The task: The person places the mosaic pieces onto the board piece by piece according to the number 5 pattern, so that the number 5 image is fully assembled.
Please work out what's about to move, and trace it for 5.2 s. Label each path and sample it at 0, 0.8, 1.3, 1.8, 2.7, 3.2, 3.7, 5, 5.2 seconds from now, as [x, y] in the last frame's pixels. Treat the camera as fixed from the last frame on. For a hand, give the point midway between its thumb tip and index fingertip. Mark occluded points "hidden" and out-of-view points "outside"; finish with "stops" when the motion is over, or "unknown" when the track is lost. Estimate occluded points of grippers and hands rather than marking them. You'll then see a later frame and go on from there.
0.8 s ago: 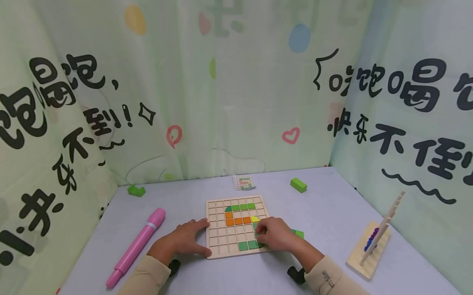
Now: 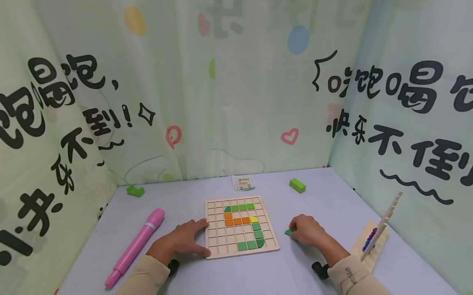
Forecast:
dark green quarter-circle mosaic piece: [289, 233] [279, 225] [250, 235] [234, 243] stops
right hand: [296, 230] [284, 224] [255, 232] [241, 241] [238, 245] [237, 245] [253, 231] [303, 234] [300, 232]

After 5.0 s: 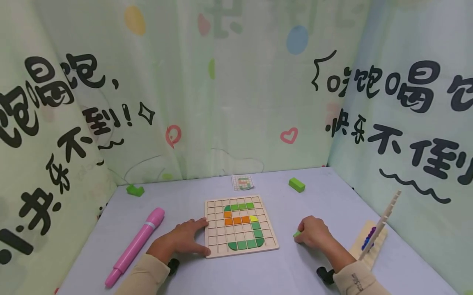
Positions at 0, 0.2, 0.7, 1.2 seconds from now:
light green square mosaic piece: [298, 234] [296, 234] [256, 226] hidden
right hand: [303, 233] [299, 231] [262, 223] unknown

